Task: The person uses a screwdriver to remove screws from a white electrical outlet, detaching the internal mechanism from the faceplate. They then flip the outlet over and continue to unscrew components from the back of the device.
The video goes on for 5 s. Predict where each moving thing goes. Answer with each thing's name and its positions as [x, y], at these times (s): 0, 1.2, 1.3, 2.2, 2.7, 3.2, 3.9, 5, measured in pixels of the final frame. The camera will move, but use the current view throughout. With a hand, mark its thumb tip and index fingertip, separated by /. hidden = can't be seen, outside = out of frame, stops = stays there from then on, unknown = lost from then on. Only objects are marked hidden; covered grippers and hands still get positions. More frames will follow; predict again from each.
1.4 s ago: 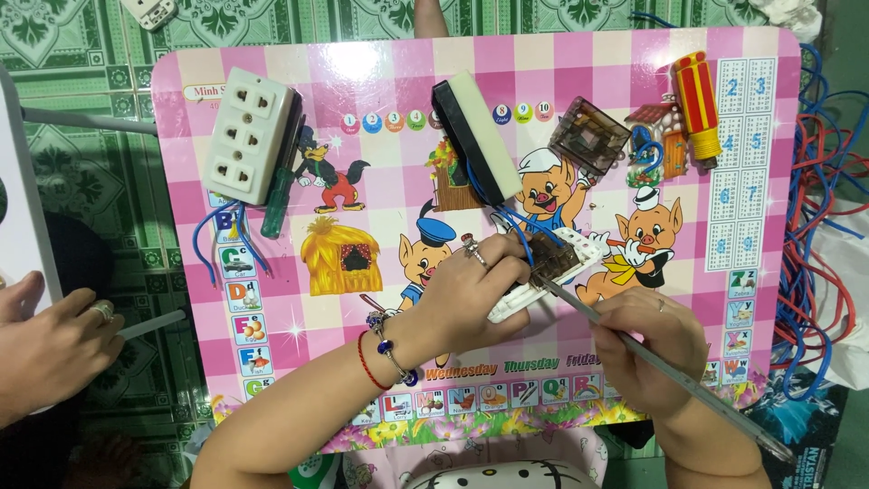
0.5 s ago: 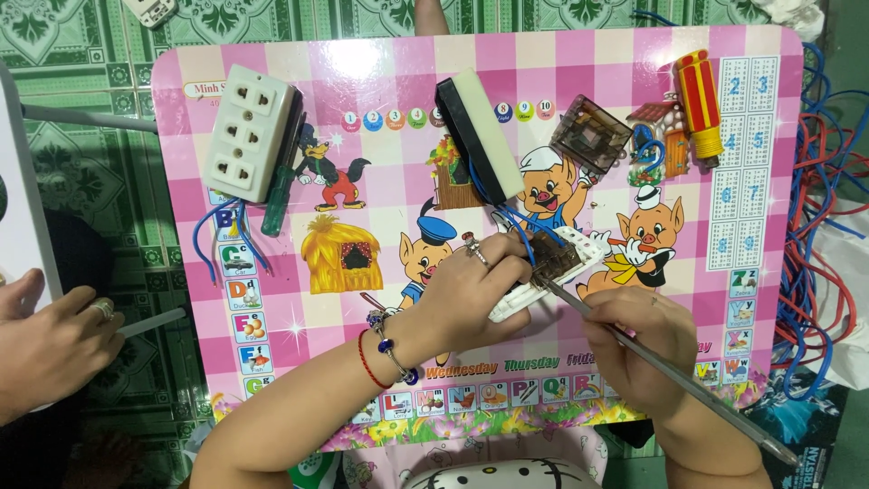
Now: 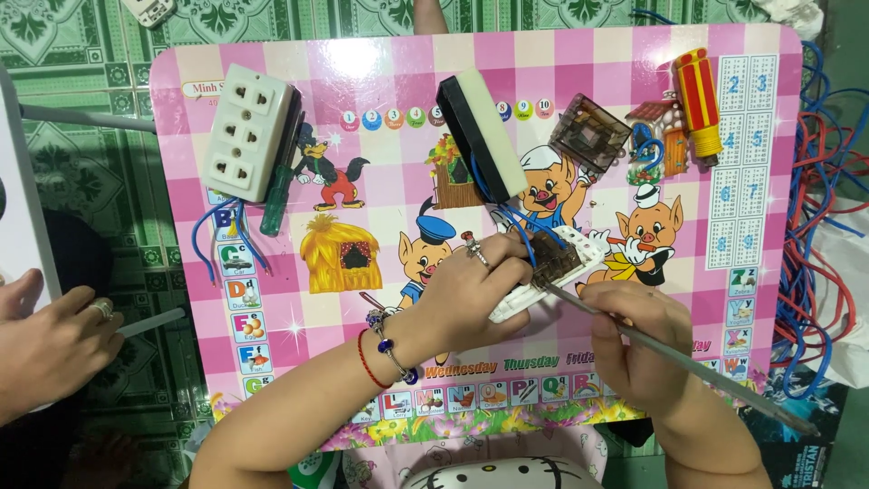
long metal screwdriver shaft: [679, 359] [667, 373] [664, 377] [685, 381] [648, 319] [733, 339] [680, 357] [660, 372]
right hand: [599, 317]/[595, 301] [606, 331]/[598, 326] [600, 332]/[598, 328] [627, 340]/[626, 330] [645, 320]/[628, 304] [734, 343]/[692, 333] [691, 367]/[704, 354] [661, 378]/[679, 374]

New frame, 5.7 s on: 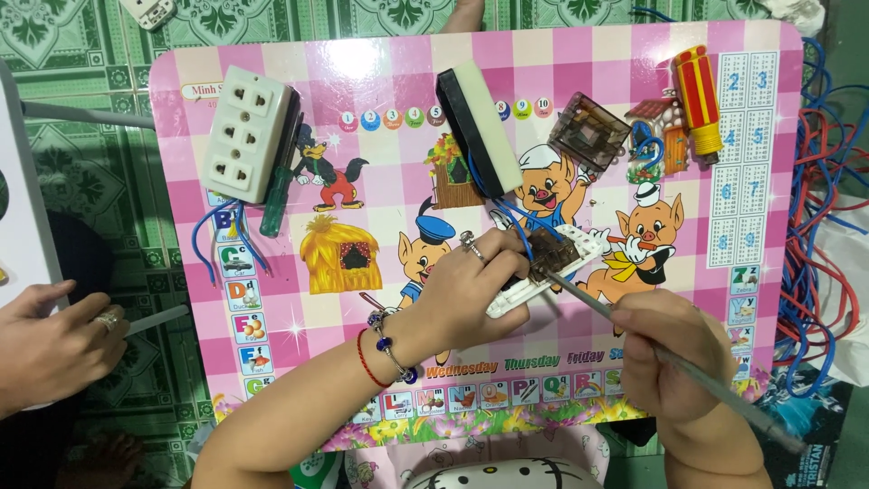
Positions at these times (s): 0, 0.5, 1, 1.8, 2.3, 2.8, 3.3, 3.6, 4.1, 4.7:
long metal screwdriver shaft: [671, 359] [604, 289] [570, 290] [648, 170] [613, 149] [719, 211] [710, 296] [700, 301] [679, 322] [695, 319]
left hand: [520, 303]/[520, 271] [531, 298]/[530, 271] [542, 308]/[544, 276] [543, 316]/[536, 267] [527, 310]/[532, 271] [528, 303]/[538, 249] [523, 295]/[543, 241] [524, 295]/[542, 241] [529, 291]/[543, 241] [538, 286]/[547, 241]
right hand: [635, 340]/[624, 316] [555, 288]/[569, 285] [558, 287]/[563, 286] [629, 166]/[634, 159] [603, 148]/[599, 132] [694, 201]/[689, 159] [722, 308]/[678, 280] [697, 309]/[679, 275] [638, 315]/[655, 304] [648, 307]/[646, 294]

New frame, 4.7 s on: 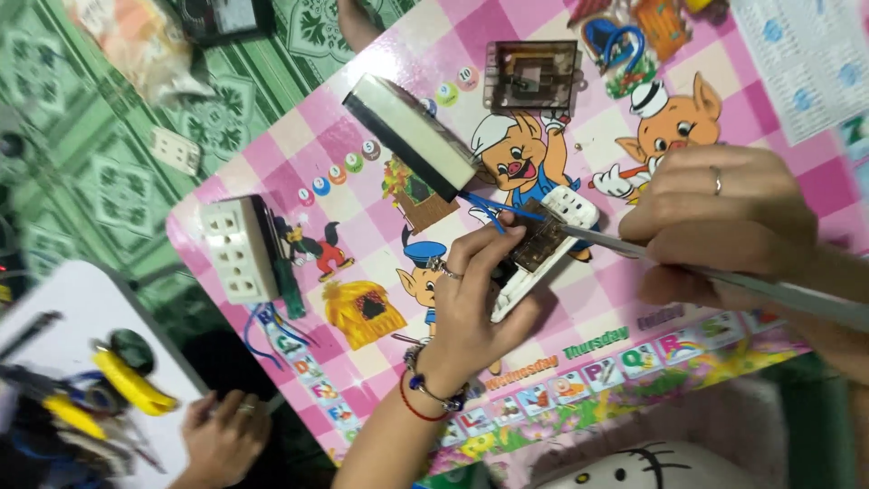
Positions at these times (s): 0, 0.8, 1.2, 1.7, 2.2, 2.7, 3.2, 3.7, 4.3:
long metal screwdriver shaft: [726, 277] [727, 253] [667, 302] [693, 291] [705, 301] [690, 304] [716, 295] [734, 264] [752, 241]
white outlet faceplate with brown mechanism: [540, 250] [540, 251] [535, 265] [535, 261] [518, 264] [514, 264] [515, 262] [523, 262] [526, 261]
left hand: [534, 283]/[517, 234] [542, 290]/[526, 231] [543, 304]/[522, 242] [544, 303]/[516, 240] [530, 291]/[505, 239] [528, 292]/[502, 239] stops
right hand: [637, 293]/[659, 255] [672, 293]/[695, 241] [634, 315]/[674, 274] [646, 296]/[700, 265] [663, 304]/[681, 262] [628, 294]/[650, 267] [633, 280]/[662, 264] [643, 269]/[657, 240] [635, 256]/[652, 223]

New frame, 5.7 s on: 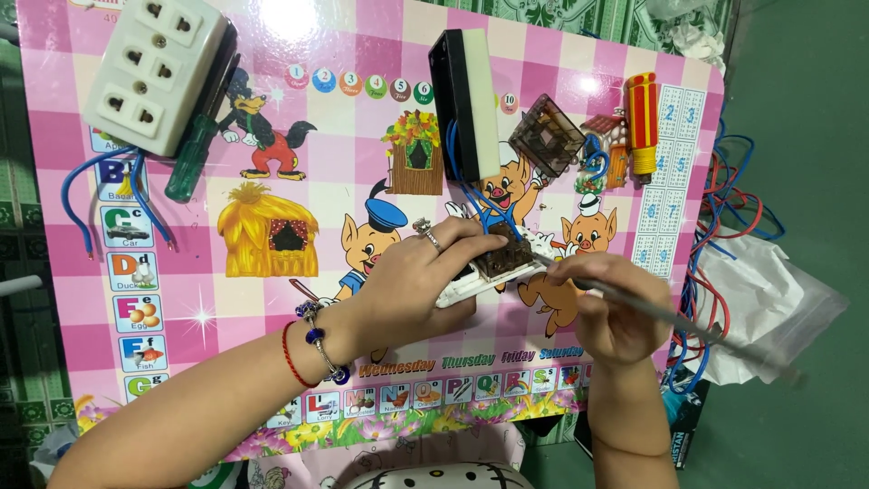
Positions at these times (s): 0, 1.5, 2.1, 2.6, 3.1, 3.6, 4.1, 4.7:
long metal screwdriver shaft: [668, 318] [666, 329] [679, 336] [672, 315] [675, 305] [692, 311] [664, 331] [676, 331]
right hand: [583, 298]/[592, 264] [592, 288]/[578, 254] [616, 286]/[600, 294] [598, 269]/[583, 281] [598, 269]/[605, 240] [615, 272]/[616, 266] [578, 279]/[579, 286] [595, 278]/[593, 312]

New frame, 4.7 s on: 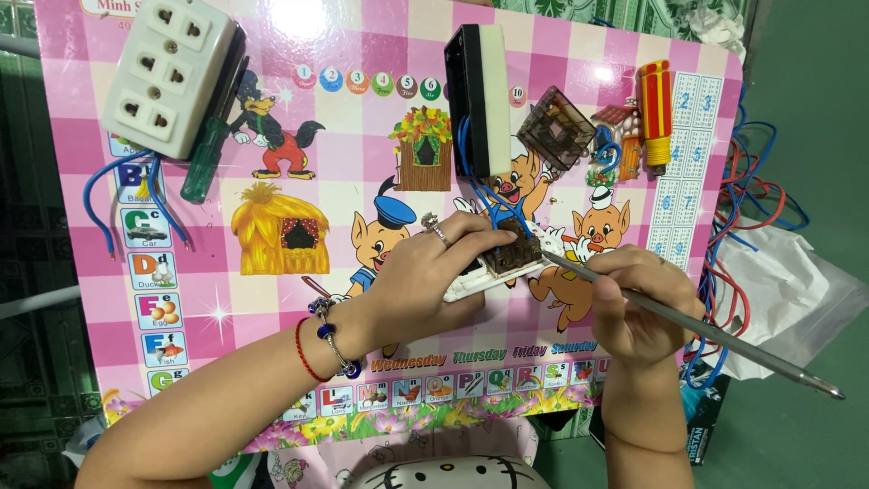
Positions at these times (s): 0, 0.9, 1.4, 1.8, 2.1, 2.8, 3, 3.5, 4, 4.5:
long metal screwdriver shaft: [690, 323] [674, 331] [674, 322] [678, 327] [695, 328] [672, 329] [670, 326] [677, 307] stops
right hand: [605, 271]/[604, 305] [587, 278]/[599, 303] [583, 278]/[593, 280] [583, 281]/[592, 287] [608, 281]/[618, 295] [586, 278]/[593, 297] [576, 275]/[584, 292] [588, 258]/[577, 253] [588, 271]/[584, 266] [584, 261]/[577, 261]

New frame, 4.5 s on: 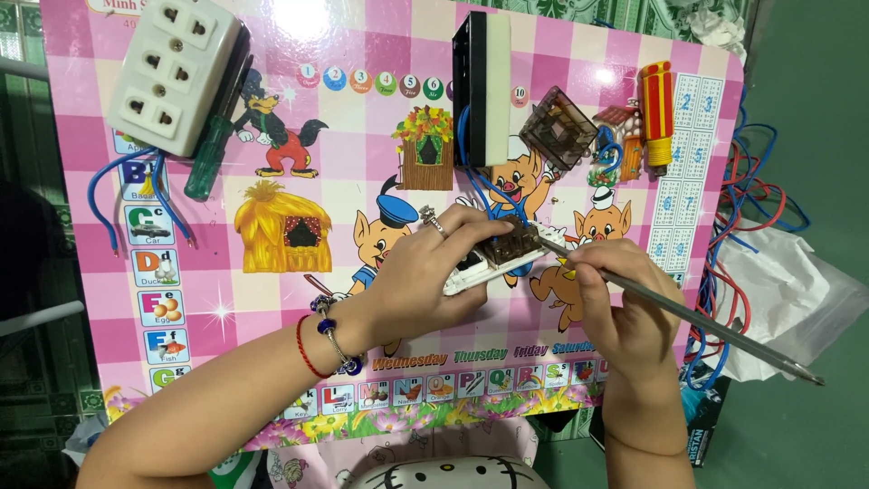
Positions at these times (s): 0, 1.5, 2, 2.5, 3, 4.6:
long metal screwdriver shaft: [676, 310] [692, 260] [675, 247] [702, 292] [697, 294] hidden
left hand: [481, 278]/[508, 229] [479, 284]/[508, 237] [480, 291]/[507, 233] [481, 296]/[507, 231] [481, 296]/[507, 231] [480, 281]/[509, 230]
right hand: [584, 261]/[577, 261] [647, 255]/[609, 264] [650, 261]/[637, 247] [652, 275]/[659, 270] [643, 274]/[653, 270] outside

